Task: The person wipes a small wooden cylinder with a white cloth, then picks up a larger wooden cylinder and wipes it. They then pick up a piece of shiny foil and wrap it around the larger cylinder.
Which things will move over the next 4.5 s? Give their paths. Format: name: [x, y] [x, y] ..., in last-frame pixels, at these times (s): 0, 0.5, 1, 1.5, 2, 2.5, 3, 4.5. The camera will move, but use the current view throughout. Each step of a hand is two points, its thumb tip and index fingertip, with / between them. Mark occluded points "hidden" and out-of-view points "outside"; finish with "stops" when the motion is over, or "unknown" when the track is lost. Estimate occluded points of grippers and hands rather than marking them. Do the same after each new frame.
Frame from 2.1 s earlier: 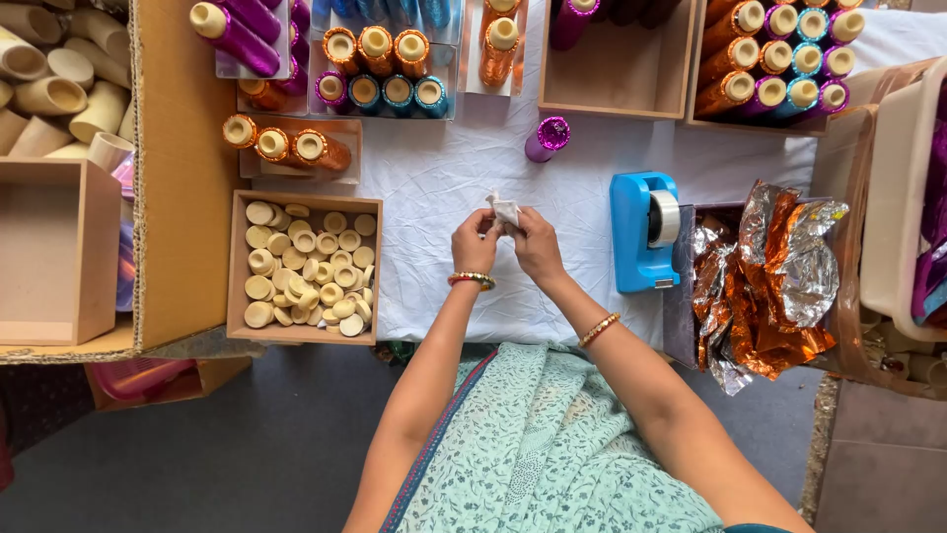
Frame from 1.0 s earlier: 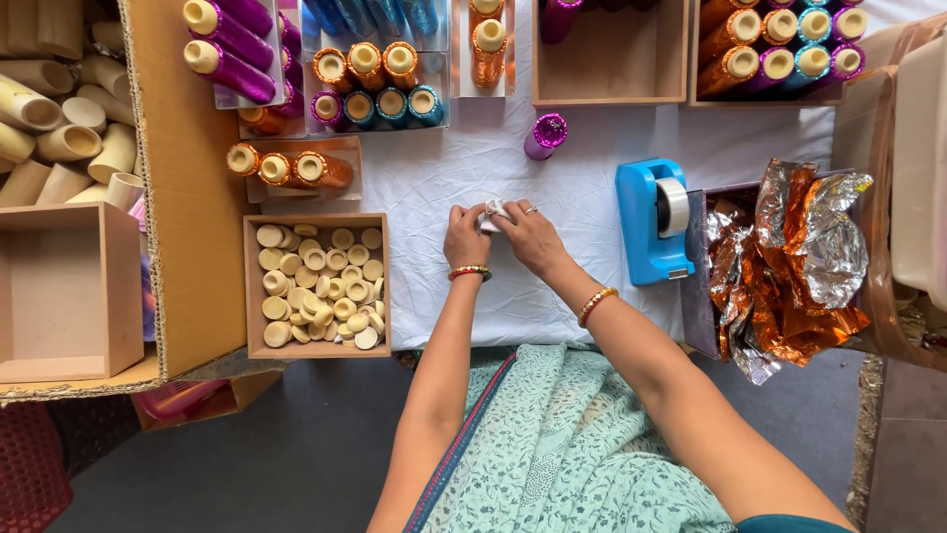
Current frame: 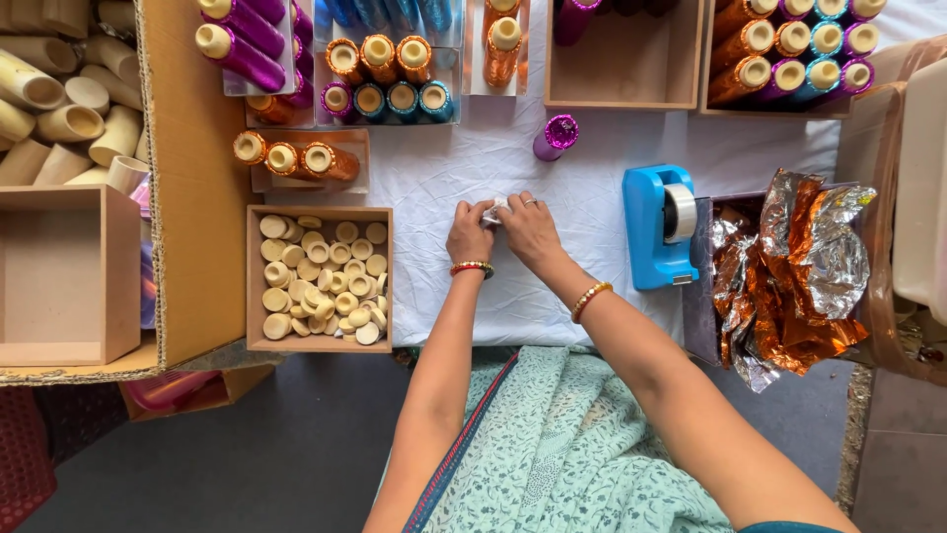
small round wooden cap: hidden hidden [513, 221] [517, 209] [521, 202] [525, 204] [556, 206] [526, 214]
small white cloth: [493, 213] [511, 219] [522, 205] [535, 196] [541, 193] [545, 194] [575, 195] [547, 204]
left hand: [489, 226]/[492, 202] [504, 228]/[501, 216] [519, 226]/[511, 207] [519, 216]/[515, 207] [524, 210]/[519, 200] [539, 206]/[529, 184] [478, 201]/[487, 217] [527, 221]/[522, 217]
right hand: [508, 221]/[502, 214] [510, 228]/[515, 215] [521, 213]/[515, 204] [530, 203]/[522, 198] [534, 202]/[528, 194] [537, 202]/[537, 188] [564, 203]/[566, 189] [539, 211]/[535, 203]

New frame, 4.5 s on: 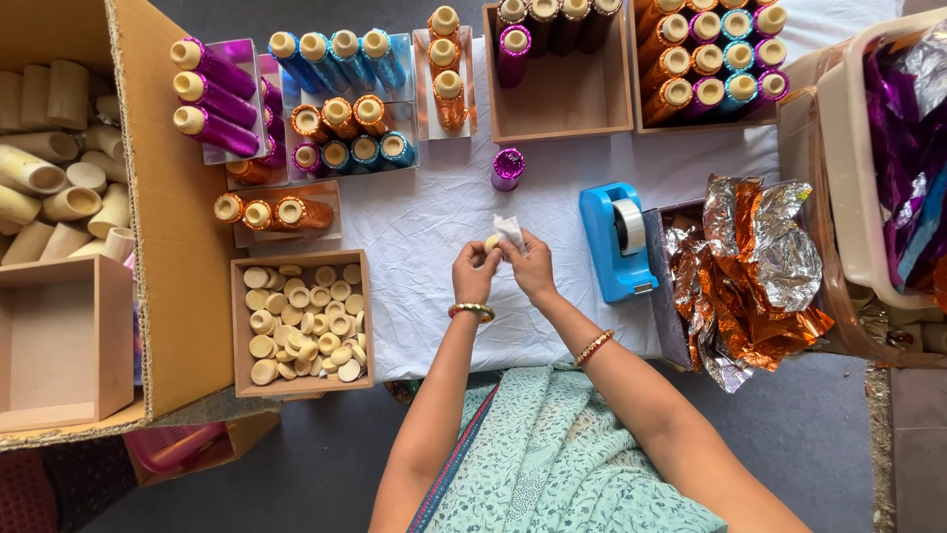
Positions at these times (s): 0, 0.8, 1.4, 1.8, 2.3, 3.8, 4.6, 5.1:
small white cloth: [509, 231] [515, 233] [491, 245] [489, 244] [519, 234] [486, 233] [489, 243] [494, 243]
left hand: [495, 250]/[490, 246] [494, 259]/[485, 232] [481, 258]/[487, 237] [486, 259]/[487, 238] [493, 260]/[485, 241] [485, 236]/[491, 224] [472, 237]/[489, 220] [455, 238]/[469, 214]
right hand: [502, 238]/[499, 231] [517, 243]/[516, 230] [505, 259]/[493, 242] [501, 255]/[493, 246] [518, 240]/[518, 232] [501, 250]/[485, 228] [492, 247]/[483, 230] [490, 252]/[490, 241]

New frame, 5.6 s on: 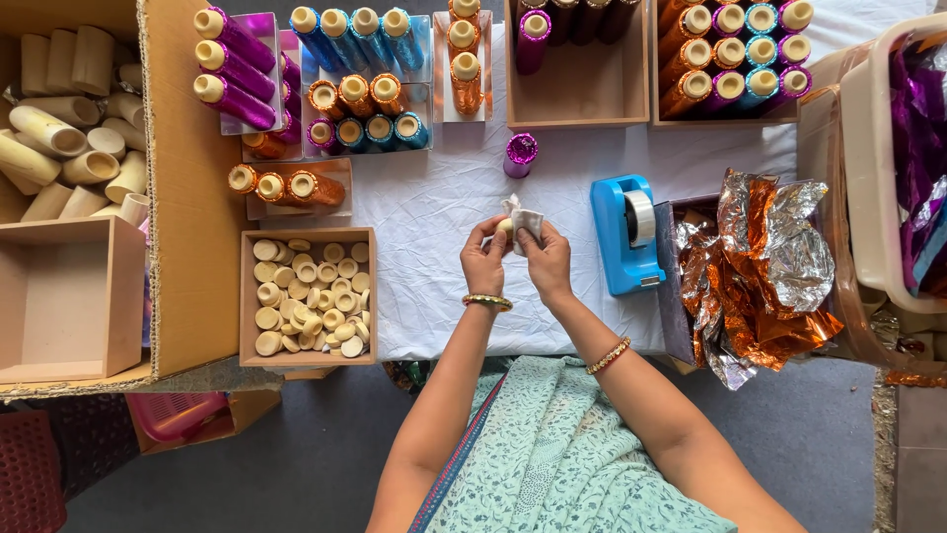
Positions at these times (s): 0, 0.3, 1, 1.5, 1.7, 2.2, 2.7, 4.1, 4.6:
small round wooden cap: [505, 227] hidden hidden hidden hidden [506, 238] hidden [497, 247] [518, 146]
small white cloth: [524, 221] [515, 222] [514, 226] [512, 225] [515, 230] [524, 221] [499, 234] hidden [533, 242]
left hand: [500, 229]/[500, 218] [511, 235]/[505, 218] [504, 231]/[501, 214] [492, 219]/[509, 210] [497, 222]/[507, 213] [505, 235]/[511, 222] [474, 230]/[494, 219] [467, 234]/[485, 225] [450, 254]/[465, 256]
right hand: [519, 230]/[513, 223] [516, 232]/[512, 213] [519, 235]/[515, 210] [513, 242]/[509, 217] [514, 236]/[507, 224] [524, 222]/[516, 219] [504, 255]/[494, 238] [497, 261]/[496, 238] [517, 158]/[518, 136]

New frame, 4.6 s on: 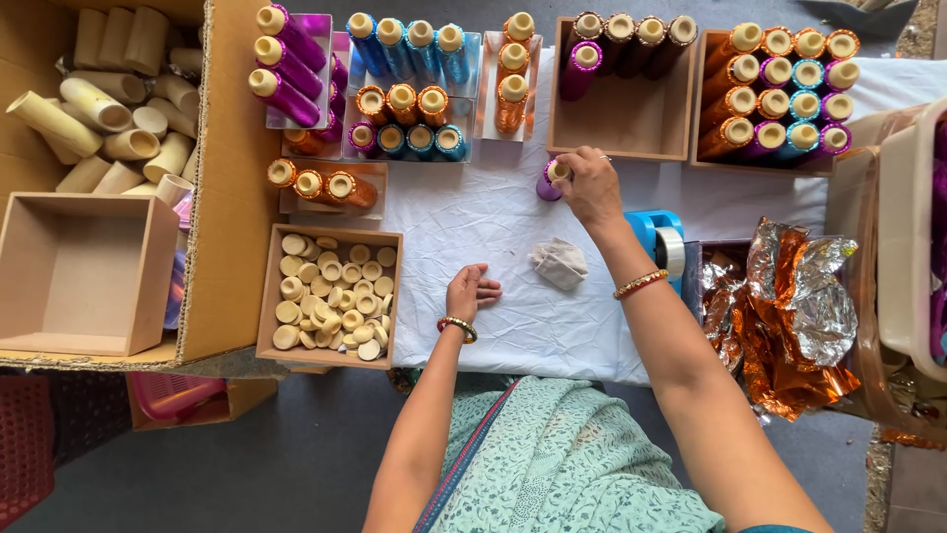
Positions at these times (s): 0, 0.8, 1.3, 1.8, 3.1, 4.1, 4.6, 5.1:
small round wooden cap: [558, 170] hidden hidden [608, 57] stops
purple foil-wrapped cylinder: [550, 182] [550, 182] [550, 182] [550, 182] [607, 70] [588, 77] stops
left hand: [472, 265]/[486, 268] [473, 264]/[487, 270] [474, 264]/[488, 270] [474, 264]/[488, 270] [478, 264]/[489, 275] [477, 326]/[485, 327] [488, 323]/[494, 326] [517, 253]/[524, 252]
right hand: [556, 182]/[559, 160] [556, 176]/[553, 176] [556, 174]/[553, 176] [541, 206]/[561, 149] [611, 85]/[637, 26] [509, 266]/[511, 260] [558, 377]/[564, 377] [590, 376]/[592, 362]

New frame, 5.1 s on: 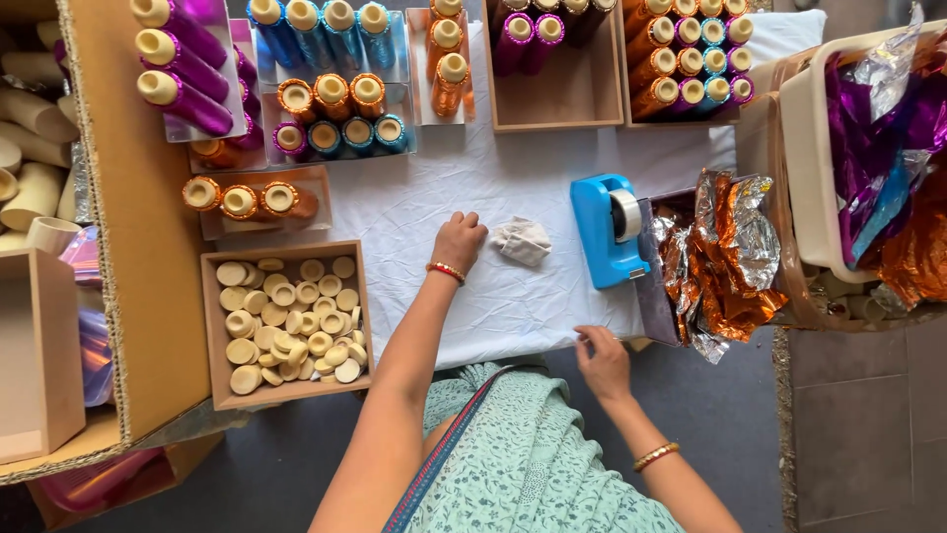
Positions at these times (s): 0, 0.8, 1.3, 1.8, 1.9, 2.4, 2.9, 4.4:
small white cloth: [519, 241] [519, 241] [519, 241] [519, 241] [519, 241] [510, 269] [521, 182] [533, 205]
left hand: [479, 238]/[485, 235] [424, 372]/[417, 380] [407, 410]/[402, 406] [459, 358]/[457, 344] [462, 338]/[457, 324] [436, 333]/[429, 316] [448, 357]/[447, 341] [295, 300]/[298, 301]
right hand: [577, 343]/[576, 331] [476, 222]/[470, 209] [451, 181]/[451, 185] [547, 331]/[559, 331] [537, 306]/[541, 285] [517, 282]/[506, 273] [525, 191]/[523, 172] [516, 248]/[506, 206]

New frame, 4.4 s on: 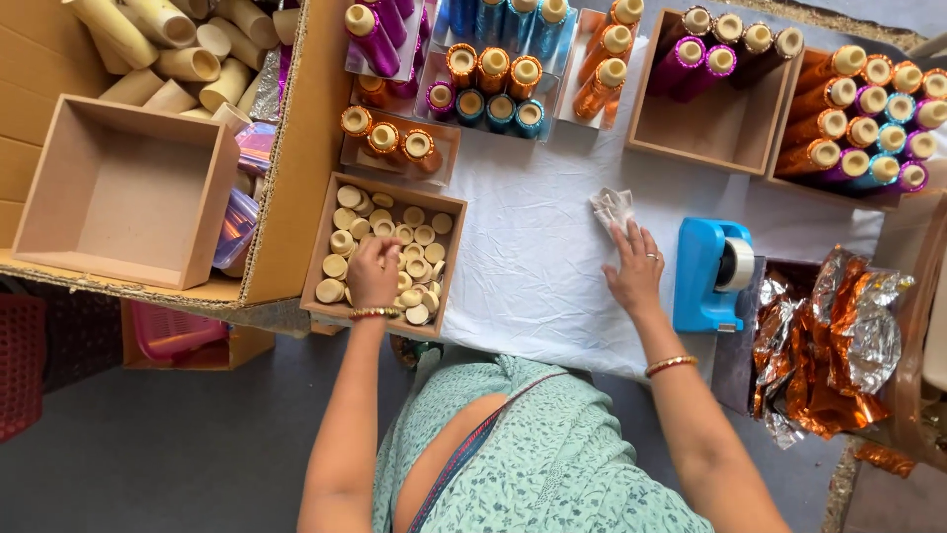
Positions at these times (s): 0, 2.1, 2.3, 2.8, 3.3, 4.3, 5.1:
small white cloth: [611, 209] [611, 209] [611, 209] [611, 209] [611, 209] [611, 209] [644, 242]
large bare wooden cylinder: hidden hidden hidden hidden hidden [231, 15] [571, 255]
left hand: [397, 245]/[398, 247] [452, 359]/[450, 357] [518, 339]/[516, 337] [383, 70]/[377, 84] [338, 77]/[336, 39] [253, 56]/[234, 44] [576, 254]/[541, 235]
right hand: [603, 268]/[609, 226] [926, 374]/[909, 365] [899, 381]/[884, 369] [609, 324]/[625, 278] [599, 341]/[615, 268] [581, 341]/[592, 267] [617, 282]/[621, 264]

